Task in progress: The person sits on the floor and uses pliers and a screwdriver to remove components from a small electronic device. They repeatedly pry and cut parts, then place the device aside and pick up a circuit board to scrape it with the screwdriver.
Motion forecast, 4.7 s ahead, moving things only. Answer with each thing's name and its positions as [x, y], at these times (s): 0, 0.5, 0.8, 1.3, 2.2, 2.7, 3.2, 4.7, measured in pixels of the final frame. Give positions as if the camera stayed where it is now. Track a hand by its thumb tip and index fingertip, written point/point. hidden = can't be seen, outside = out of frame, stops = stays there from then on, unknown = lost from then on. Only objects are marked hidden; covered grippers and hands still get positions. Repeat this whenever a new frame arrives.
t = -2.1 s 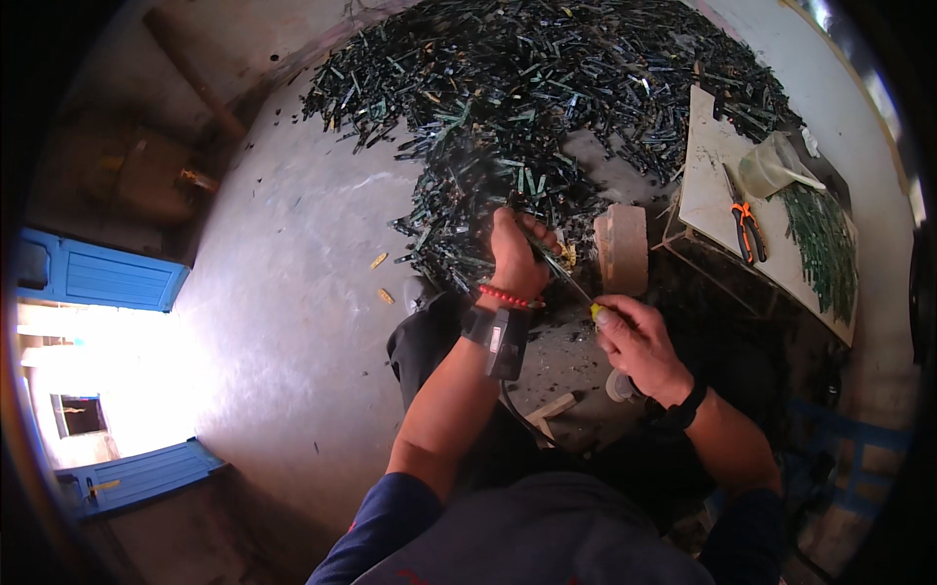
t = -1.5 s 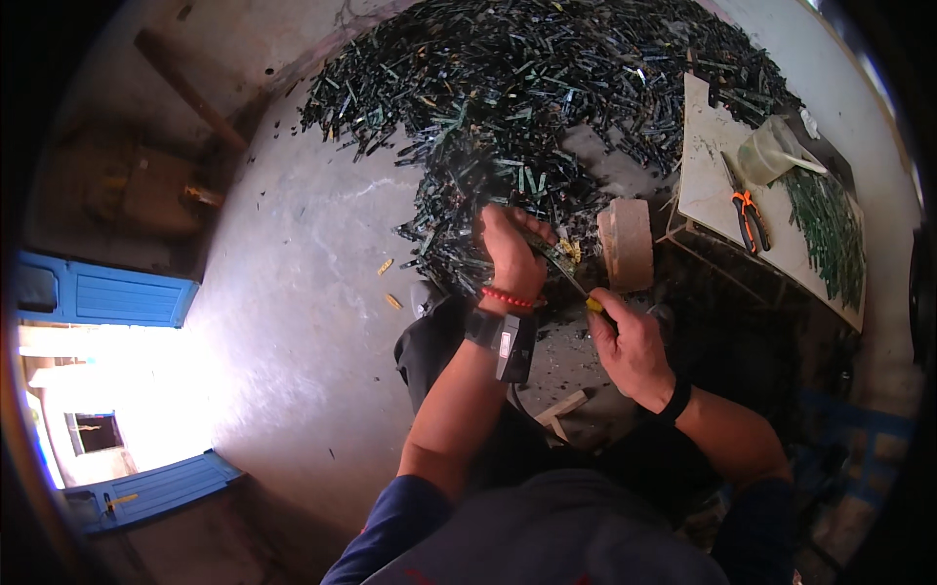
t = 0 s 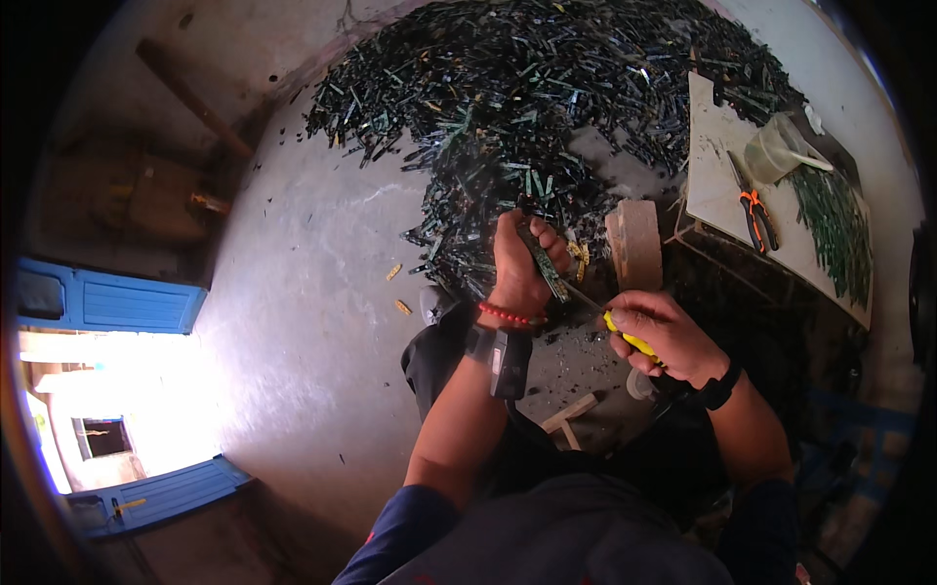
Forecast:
yellow-handled screwdriver: [611, 319] [617, 305] [623, 309] [606, 301] [598, 304] stops
narrow green circuit board: [545, 266] [559, 275] [553, 272] [562, 273] [570, 280] [567, 276] stops
narrow black plastic casing: [539, 263] [553, 271] [548, 271] [556, 272] [563, 278] [561, 275] stops
left hand: [523, 208]/[533, 233] [539, 208]/[553, 236] [535, 209]/[549, 236] [541, 209]/[557, 237] [551, 208]/[565, 243] [541, 210]/[559, 239] [544, 208]/[566, 240] [542, 219]/[568, 246]
right hand: [617, 311]/[608, 327] [624, 298]/[612, 315] [629, 302]/[621, 322] [614, 291]/[598, 310] [607, 289]/[590, 307] [604, 299]/[585, 309] [599, 300]/[585, 296] [601, 293]/[594, 310]

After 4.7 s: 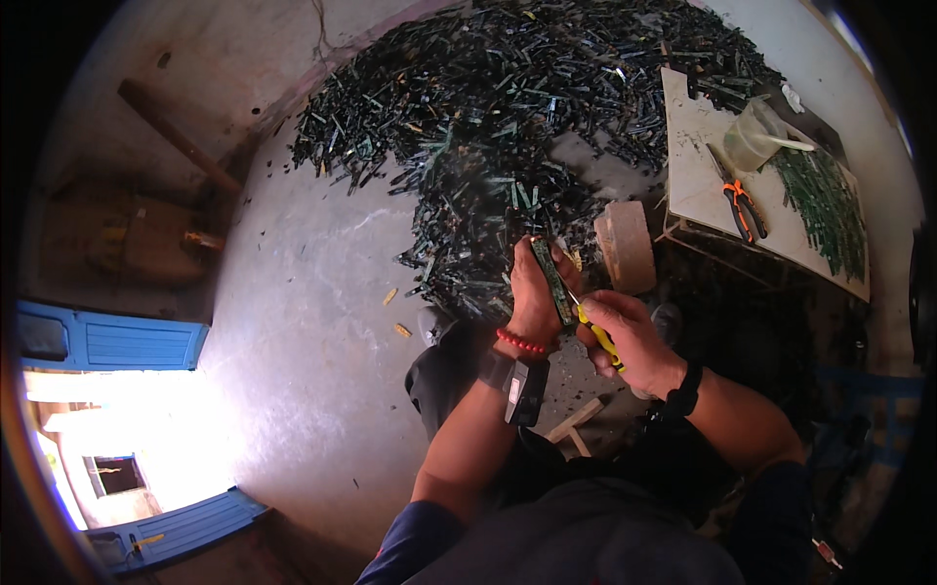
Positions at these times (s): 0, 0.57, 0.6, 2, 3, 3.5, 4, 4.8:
yellow-handled screwdriver: [583, 314] [588, 303] [588, 301] [610, 299] [630, 290] [637, 291] [645, 298] [657, 301]
narrow green circuit board: [553, 282] [553, 279] [553, 277] [562, 287] [565, 295] [567, 300] [573, 305] [577, 308]
narrow black plastic casing: [549, 282] [549, 279] [548, 277] [558, 287] [573, 294] [575, 299] [580, 304] [584, 307]
left hand: [526, 235]/[554, 259] [522, 233]/[552, 254] [521, 233]/[552, 253] [540, 239]/[570, 266] [559, 243]/[574, 276] [563, 248]/[575, 284] [572, 249]/[581, 289] [580, 250]/[587, 293]
right hand: [589, 303]/[584, 320] [591, 297]/[589, 308] [591, 297]/[589, 308] [607, 309]/[612, 298] [640, 291]/[640, 298] [638, 303]/[640, 296] [653, 295]/[649, 303] [666, 303]/[664, 305]

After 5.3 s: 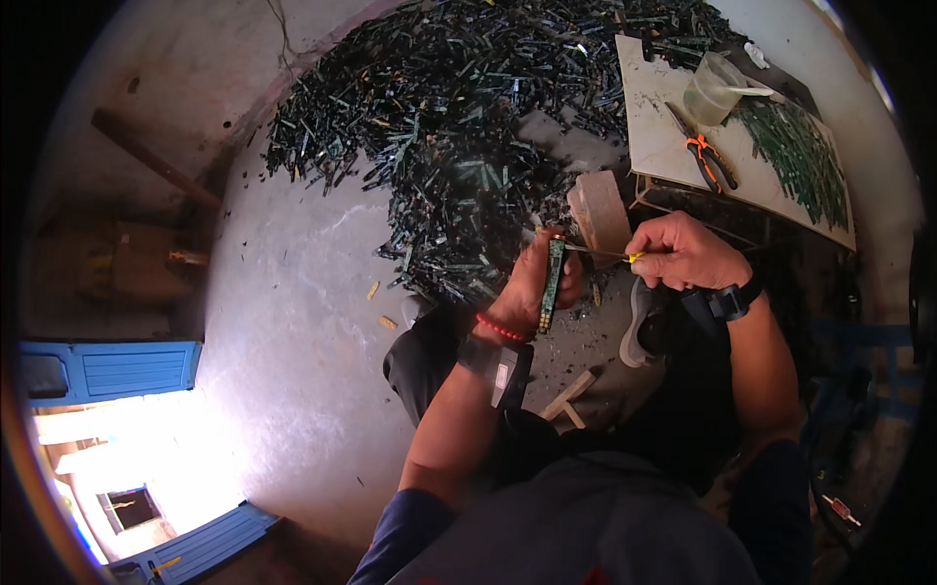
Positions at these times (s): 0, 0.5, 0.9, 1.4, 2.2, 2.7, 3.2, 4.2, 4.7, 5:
yellow-handled screwdriver: [632, 259] [631, 267] [626, 267] [594, 269] [585, 266] [579, 268] [589, 260] [738, 168] [741, 177] [741, 177]
narrow green circuit board: [552, 282] [548, 273] [553, 275] [540, 262] [542, 255] [538, 258] [557, 265] [549, 259] [550, 257] [555, 253]
narrow black plastic casing: [559, 281] [555, 275] [560, 275] [546, 261] [537, 257] [534, 258] hidden hidden hidden hidden
left hand: [554, 226]/[563, 267] [554, 220]/[558, 259] [554, 219]/[563, 259] [524, 214]/[546, 244] [513, 208]/[545, 231] [505, 213]/[540, 233] [531, 222]/[563, 241] [537, 217]/[554, 245] [528, 220]/[557, 238] [532, 221]/[564, 232]
right hand: [638, 265]/[637, 265] [641, 264]/[641, 273] [634, 262]/[633, 272] [599, 265]/[597, 276] [583, 275]/[587, 262] [584, 266]/[581, 272] [588, 273]/[588, 259] [740, 172]/[741, 164] [558, 304]/[568, 258] [562, 291]/[566, 248]

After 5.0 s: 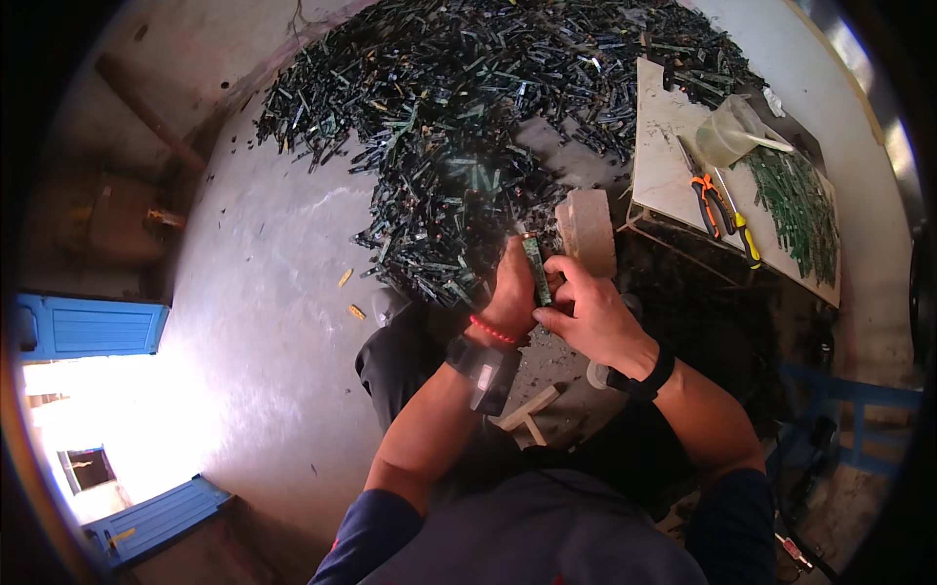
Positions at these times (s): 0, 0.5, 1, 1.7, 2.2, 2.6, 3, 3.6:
narrow green circuit board: [537, 272] [559, 254] [591, 228] [535, 248] [804, 305] [786, 298] [589, 246] [569, 249]
narrow black plastic casing: hidden [536, 276] [566, 296] hidden hidden hidden [558, 303] [568, 304]
left hand: [517, 235]/[548, 250] [518, 235]/[545, 261] [567, 265]/[576, 282] [537, 264]/[558, 269] [555, 243]/[565, 287] [558, 255]/[563, 297] [558, 246]/[573, 301] [577, 261]/[583, 292]
right hand: [540, 314]/[550, 270] [584, 273]/[574, 268] [613, 249]/[604, 245] [558, 270]/[567, 267] [803, 327]/[804, 327] [785, 330]/[780, 327] [618, 274]/[624, 274] [582, 301]/[589, 287]

